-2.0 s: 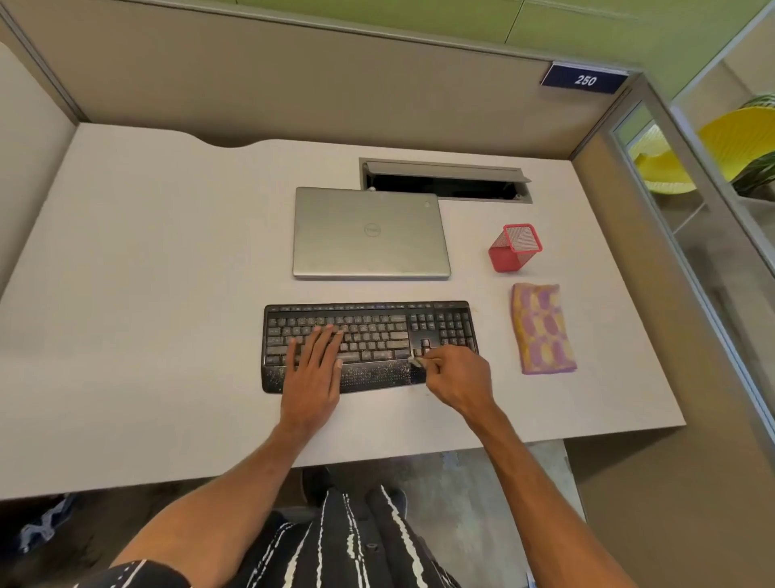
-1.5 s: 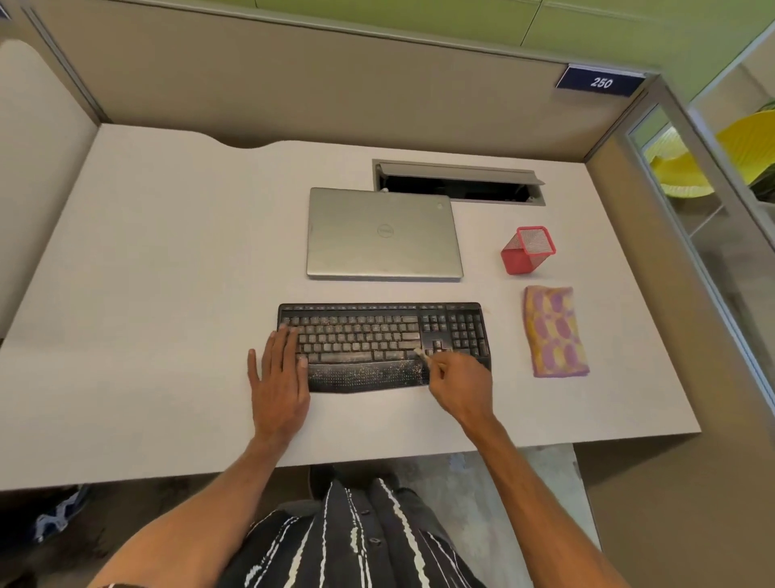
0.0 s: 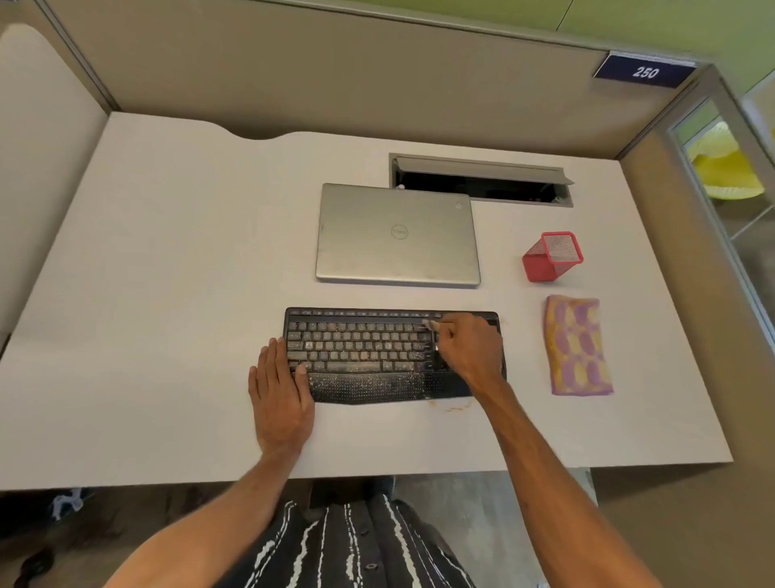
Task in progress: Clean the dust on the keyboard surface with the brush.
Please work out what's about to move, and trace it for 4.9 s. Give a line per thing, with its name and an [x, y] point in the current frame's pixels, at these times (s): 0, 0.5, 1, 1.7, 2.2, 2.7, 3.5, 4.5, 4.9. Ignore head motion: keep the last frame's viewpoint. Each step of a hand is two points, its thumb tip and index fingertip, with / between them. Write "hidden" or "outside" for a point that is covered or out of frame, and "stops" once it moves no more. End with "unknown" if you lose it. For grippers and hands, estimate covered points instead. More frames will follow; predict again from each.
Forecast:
right hand: [442, 321]/[439, 331] [433, 324]/[430, 323] [435, 319]/[436, 332] [440, 321]/[447, 317] [427, 317]/[434, 316] [433, 317]/[437, 314] [459, 329]/[452, 334] [445, 321]/[448, 327] [429, 321]/[431, 329]

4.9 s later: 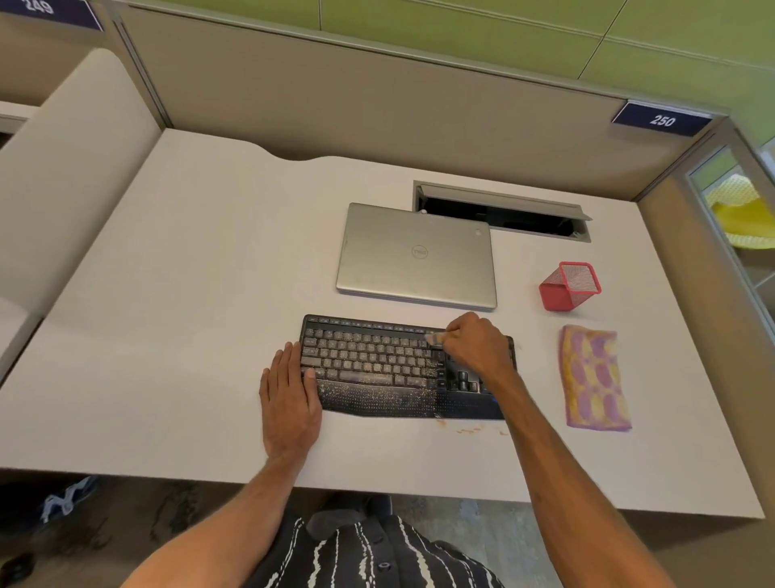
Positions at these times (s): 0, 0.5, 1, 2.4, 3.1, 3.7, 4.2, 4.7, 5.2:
small cleaning brush: [436, 338] [423, 346] [423, 333] [426, 343] [414, 333] [413, 335] [413, 346] [428, 341] [418, 339]
right hand: [445, 337]/[447, 345] [439, 346]/[436, 351] [438, 334]/[438, 340] [424, 337]/[431, 330] [415, 330]/[423, 336] [426, 333]/[427, 343] [426, 342]/[425, 345] [426, 336]/[438, 334] [423, 332]/[425, 332]

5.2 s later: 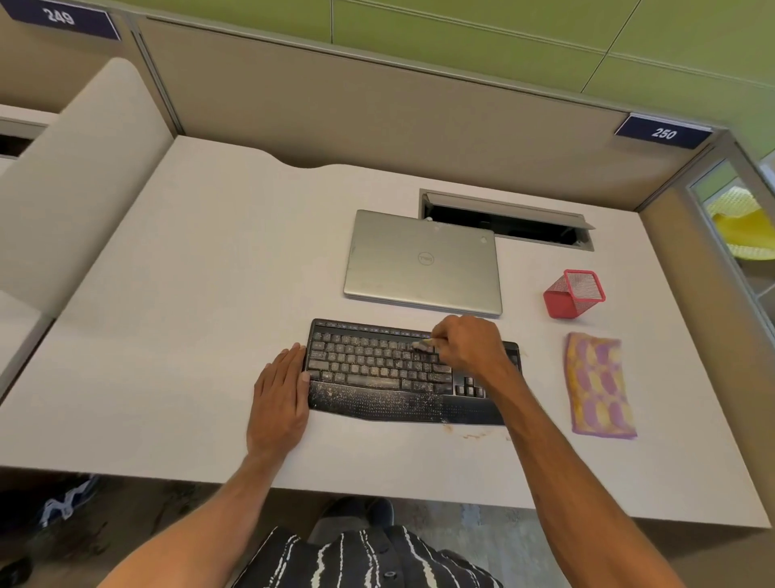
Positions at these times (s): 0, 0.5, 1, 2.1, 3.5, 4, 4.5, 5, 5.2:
small cleaning brush: [425, 344] [415, 333] [411, 340] [411, 348] [401, 344] [406, 333] [405, 345] [395, 343] [410, 344]
right hand: [430, 337]/[433, 337] [429, 333]/[427, 340] [422, 340]/[425, 349] [419, 344]/[426, 349] [413, 341]/[413, 346] [418, 333]/[417, 338] [408, 342]/[415, 344] [399, 337]/[398, 338] [413, 338]/[416, 335]

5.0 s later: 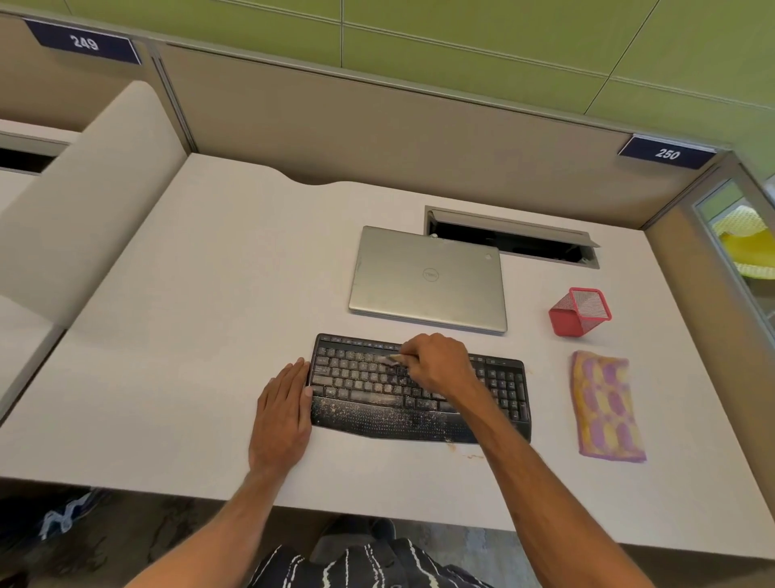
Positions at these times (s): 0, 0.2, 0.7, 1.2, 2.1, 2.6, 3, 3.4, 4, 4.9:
small cleaning brush: [398, 359] [414, 360] [400, 347] [399, 358] [407, 355] [404, 359] [388, 358] [385, 359] [390, 343] [386, 346]
right hand: [403, 354]/[402, 354] [417, 354]/[420, 352] [414, 346]/[412, 355] [405, 357]/[408, 360] [413, 351]/[416, 358] [410, 357]/[416, 364] [390, 354]/[393, 353] [385, 355]/[387, 354] [401, 337]/[402, 337] [395, 339]/[395, 341]

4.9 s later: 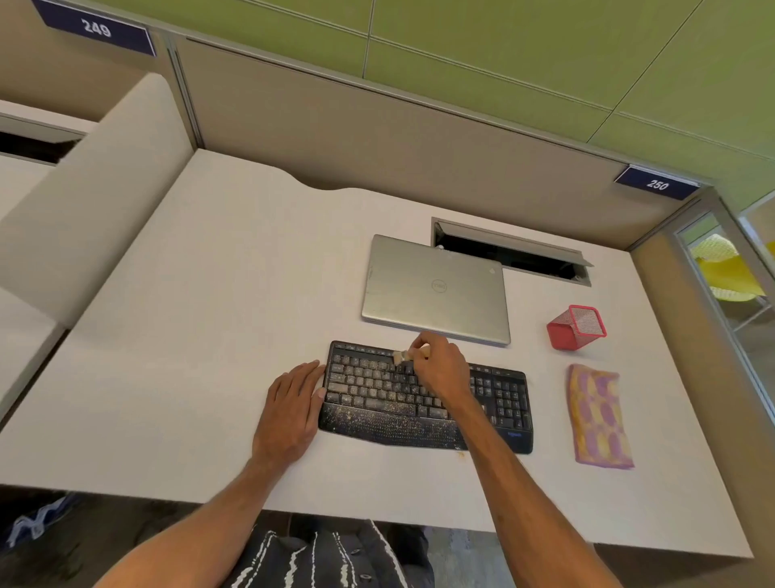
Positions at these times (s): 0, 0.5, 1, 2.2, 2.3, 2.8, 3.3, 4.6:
small cleaning brush: [403, 356] [404, 368] [408, 367] [394, 366] [396, 357] [395, 363] [388, 361] [400, 357]
right hand: [412, 350]/[412, 352] [407, 359]/[407, 364] [411, 359]/[410, 358] [401, 355]/[399, 358] [405, 347]/[403, 350] [399, 354]/[399, 358] [383, 357]/[383, 357] [407, 347]/[406, 350]

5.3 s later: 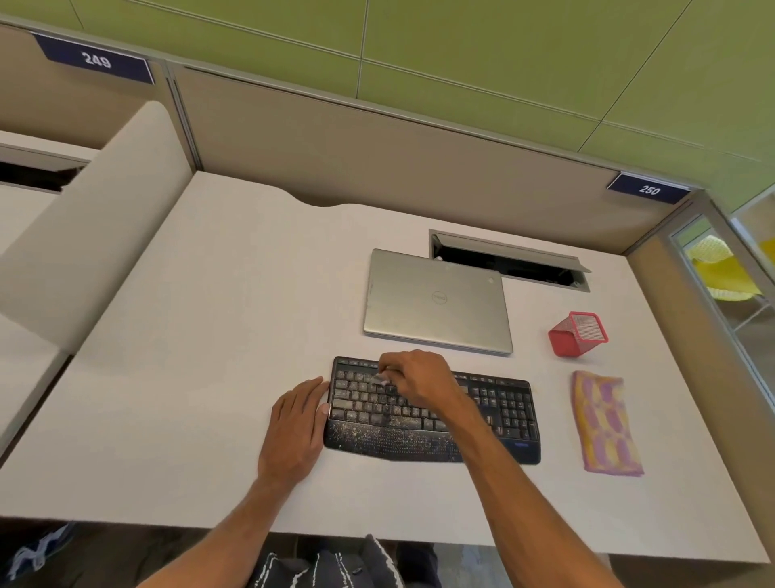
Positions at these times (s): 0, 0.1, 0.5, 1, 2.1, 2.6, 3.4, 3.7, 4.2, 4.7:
small cleaning brush: [385, 375] [396, 373] [378, 380] [382, 377] [385, 381] [386, 367] [391, 376] [364, 376] [379, 365] [377, 380]
right hand: [382, 368]/[382, 369] [394, 366]/[395, 366] [383, 374]/[380, 373] [384, 367]/[382, 368] [397, 369]/[393, 370] [396, 360]/[393, 363] [388, 368]/[389, 370] [373, 365]/[373, 368] [387, 357]/[387, 361] [388, 368]/[385, 369]

